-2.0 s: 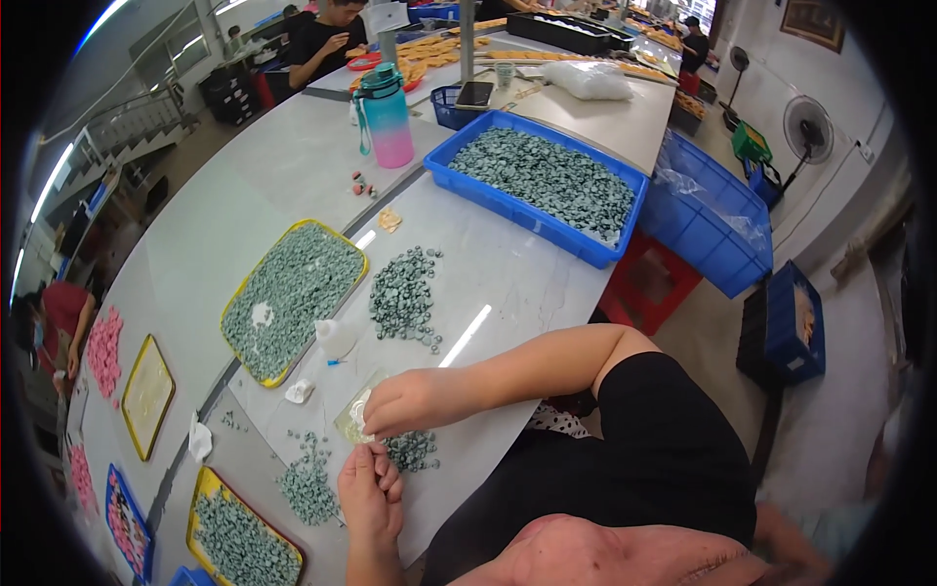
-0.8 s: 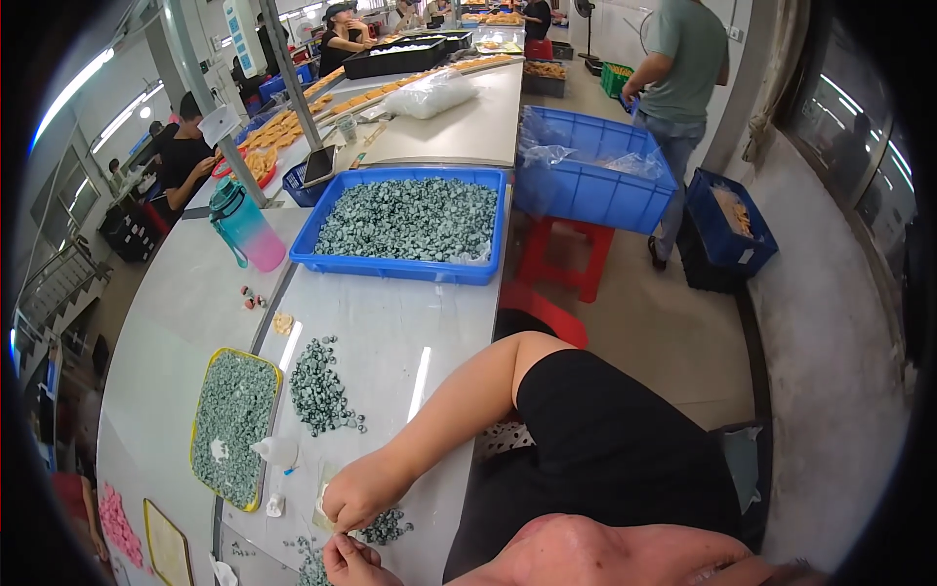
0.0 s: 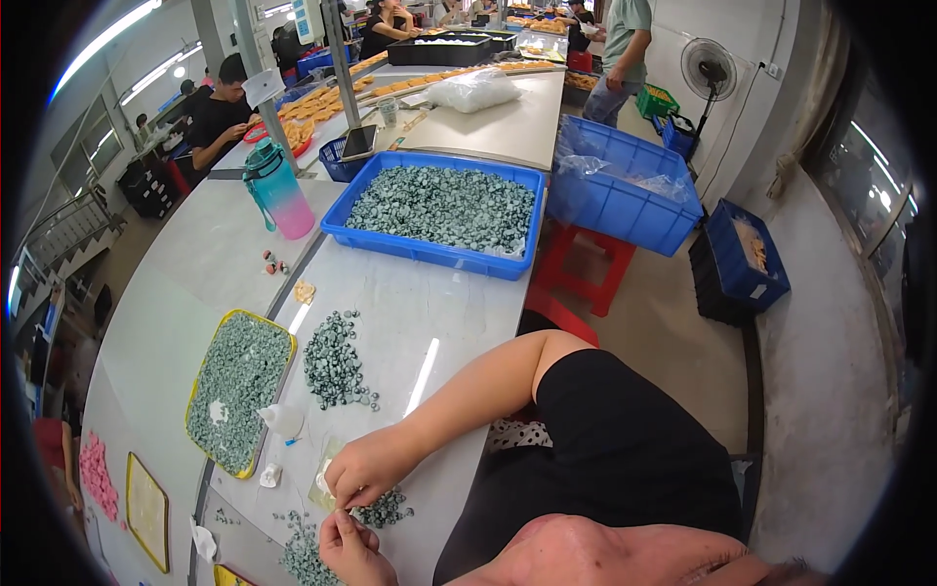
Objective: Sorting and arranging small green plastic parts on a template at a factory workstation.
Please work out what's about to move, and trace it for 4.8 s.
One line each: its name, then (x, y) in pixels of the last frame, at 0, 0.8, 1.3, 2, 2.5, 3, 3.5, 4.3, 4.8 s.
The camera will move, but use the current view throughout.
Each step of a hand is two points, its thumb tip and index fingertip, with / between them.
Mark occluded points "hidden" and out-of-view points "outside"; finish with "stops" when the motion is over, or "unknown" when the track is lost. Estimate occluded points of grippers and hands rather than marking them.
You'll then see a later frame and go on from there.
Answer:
left hand: (331, 510)/(342, 514) (332, 514)/(343, 516) (334, 516)/(345, 518) (318, 516)/(321, 505) (293, 517)/(294, 512) (290, 523)/(294, 522) (282, 528)/(294, 532) (256, 545)/(268, 547) (262, 544)/(277, 550)
right hand: (357, 506)/(351, 507) (357, 510)/(356, 504) (359, 511)/(358, 502) (336, 498)/(326, 495) (307, 488)/(289, 493) (308, 498)/(291, 502) (311, 501)/(290, 506) (296, 520)/(277, 524) (293, 521)/(275, 524)

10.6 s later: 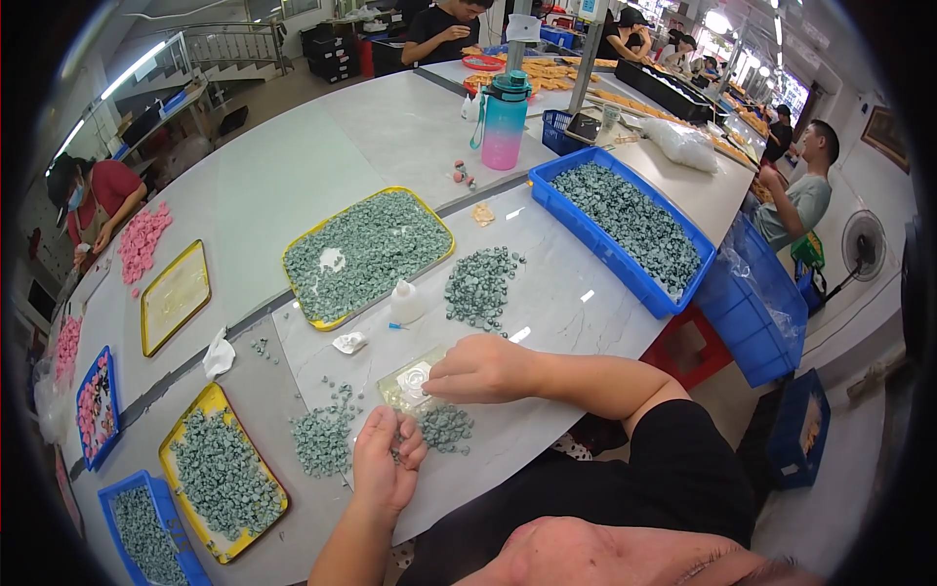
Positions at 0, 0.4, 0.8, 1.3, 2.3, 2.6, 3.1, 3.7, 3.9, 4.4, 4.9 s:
small green plastic part: hidden hidden hidden hidden (386, 381) (380, 383) (376, 397) (371, 414) (369, 416) (369, 418) (396, 409)
handful of small green plastic pieces: hidden (395, 444) (396, 445) (398, 442) (368, 431) (367, 432) hidden hidden hidden hidden hidden
right hand: (446, 392)/(430, 386) (446, 392)/(430, 386) (448, 392)/(430, 389) (447, 392)/(430, 387) (410, 385)/(390, 379) (405, 387)/(383, 381) (387, 403)/(378, 395) (388, 418)/(371, 410) (386, 422)/(369, 414) (384, 425)/(372, 417) (411, 413)/(402, 404)

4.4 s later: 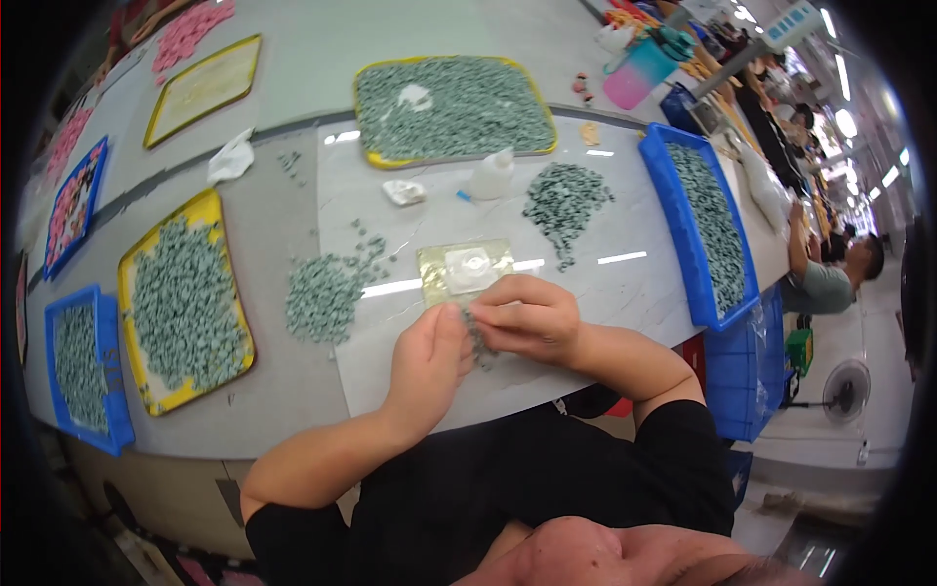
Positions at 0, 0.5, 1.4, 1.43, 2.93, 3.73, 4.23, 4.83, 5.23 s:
small green plastic part: (466, 311) (531, 315) hidden hidden hidden hidden hidden hidden hidden
left hand: (455, 303)/(460, 343) (529, 323)/(531, 354) (499, 323)/(514, 331) (495, 321)/(511, 326) (555, 311)/(558, 326) (515, 305)/(524, 302) (458, 299)/(461, 292) (437, 288)/(443, 314) (440, 288)/(449, 312)
right hand: (479, 328)/(476, 312) (539, 327)/(543, 312) (584, 213)/(576, 199) (581, 218)/(572, 206) (588, 336)/(582, 316) (570, 282)/(569, 264) (520, 284)/(502, 260) (493, 275)/(488, 257) (490, 269)/(483, 275)

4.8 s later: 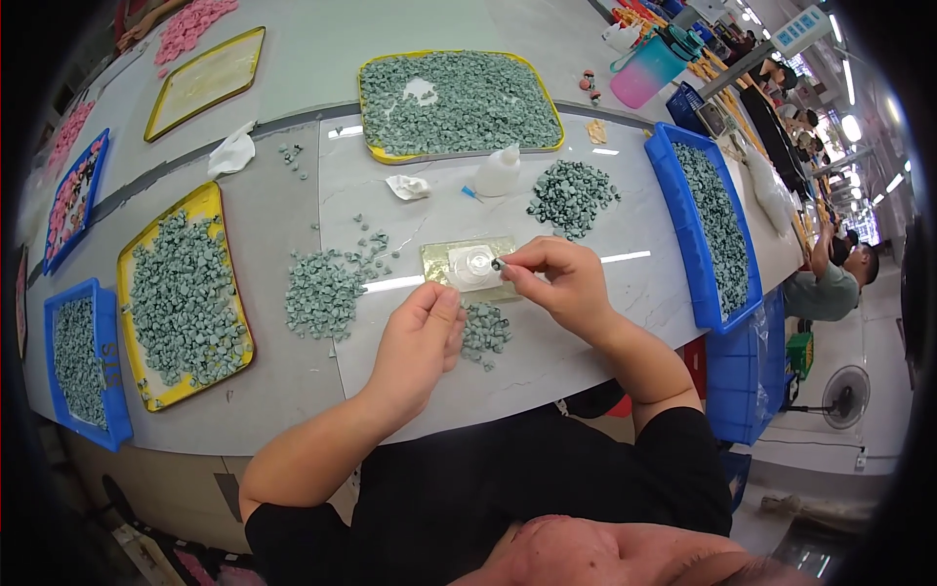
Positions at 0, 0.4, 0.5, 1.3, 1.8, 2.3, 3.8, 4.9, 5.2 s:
small green plastic part: (496, 264) (494, 270) (493, 273) (478, 305) hidden hidden hidden hidden hidden
left hand: (451, 289)/(457, 316) (454, 289)/(462, 314) (456, 289)/(465, 311) (464, 298)/(469, 329) (461, 305)/(462, 334) (465, 310)/(473, 300) (445, 304)/(452, 321) (433, 298)/(448, 290) (437, 297)/(450, 298)
right hand: (510, 276)/(505, 257) (507, 270)/(499, 275) (505, 277)/(498, 279) (496, 328)/(491, 305) (498, 297)/(491, 282) (568, 237)/(561, 229) (470, 313)/(463, 302) (489, 288)/(473, 272) (491, 279)/(491, 277)

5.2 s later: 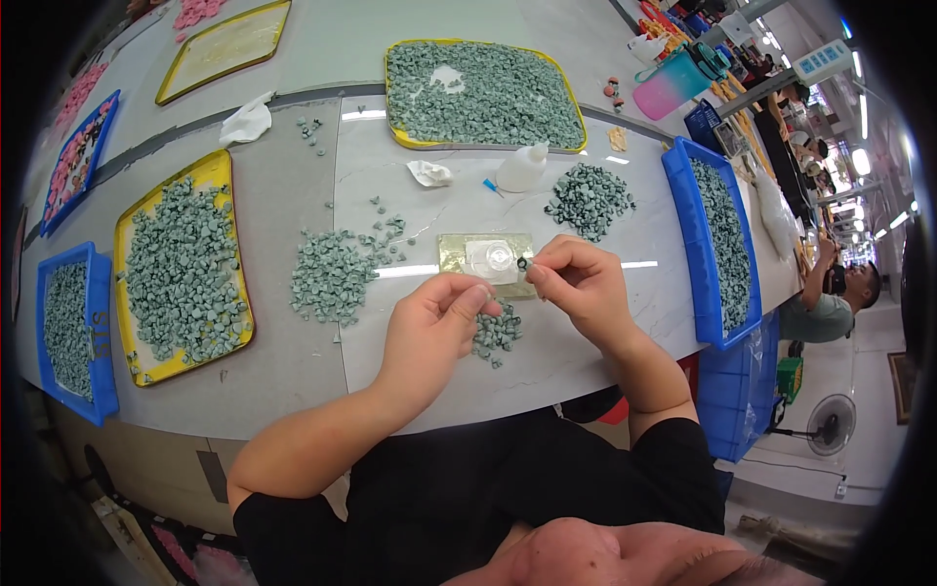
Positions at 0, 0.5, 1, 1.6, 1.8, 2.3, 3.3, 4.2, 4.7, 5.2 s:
small green plastic part: (523, 264) (524, 270) (509, 288) (507, 304) (506, 301) (505, 296) hidden hidden hidden hidden
left hand: (478, 289)/(490, 292) (486, 292)/(493, 288) (484, 289)/(491, 310) (495, 301)/(496, 319) (495, 301)/(498, 318) (499, 303)/(503, 314) (487, 295)/(504, 313) (498, 304)/(501, 311) (467, 291)/(475, 285) (464, 292)/(481, 285)
right hand: (533, 275)/(533, 273) (533, 278)/(532, 280) (525, 302)/(522, 285) (528, 320)/(523, 304) (522, 316)/(519, 302) (519, 309)/(511, 292) (563, 230)/(555, 211) (519, 311)/(515, 297) (537, 283)/(521, 259) (537, 264)/(532, 249)

